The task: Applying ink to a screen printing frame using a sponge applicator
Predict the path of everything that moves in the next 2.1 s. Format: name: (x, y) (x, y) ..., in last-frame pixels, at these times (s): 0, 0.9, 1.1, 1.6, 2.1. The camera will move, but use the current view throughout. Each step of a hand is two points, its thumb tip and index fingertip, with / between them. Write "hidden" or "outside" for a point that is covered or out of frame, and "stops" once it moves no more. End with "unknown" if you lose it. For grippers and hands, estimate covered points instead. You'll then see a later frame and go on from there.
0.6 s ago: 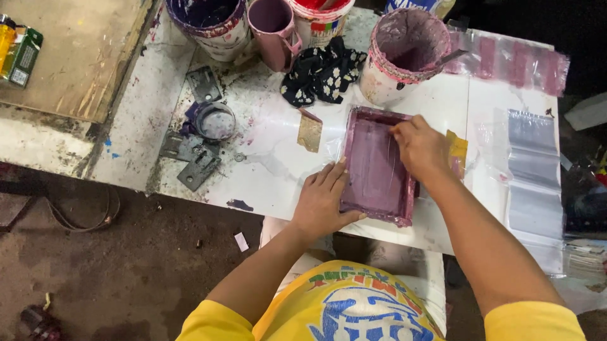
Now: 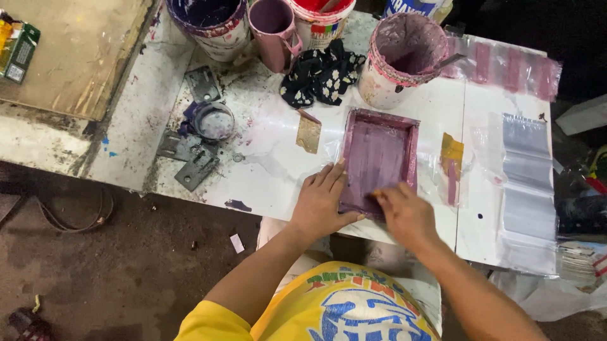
small yellow sponge applicator: (377, 194) (371, 201) (377, 180) (374, 141) (373, 202)
right hand: (377, 200)/(377, 196) (376, 210)/(372, 204) (379, 183)/(378, 180) (375, 146)/(376, 141) (378, 207)/(375, 202)

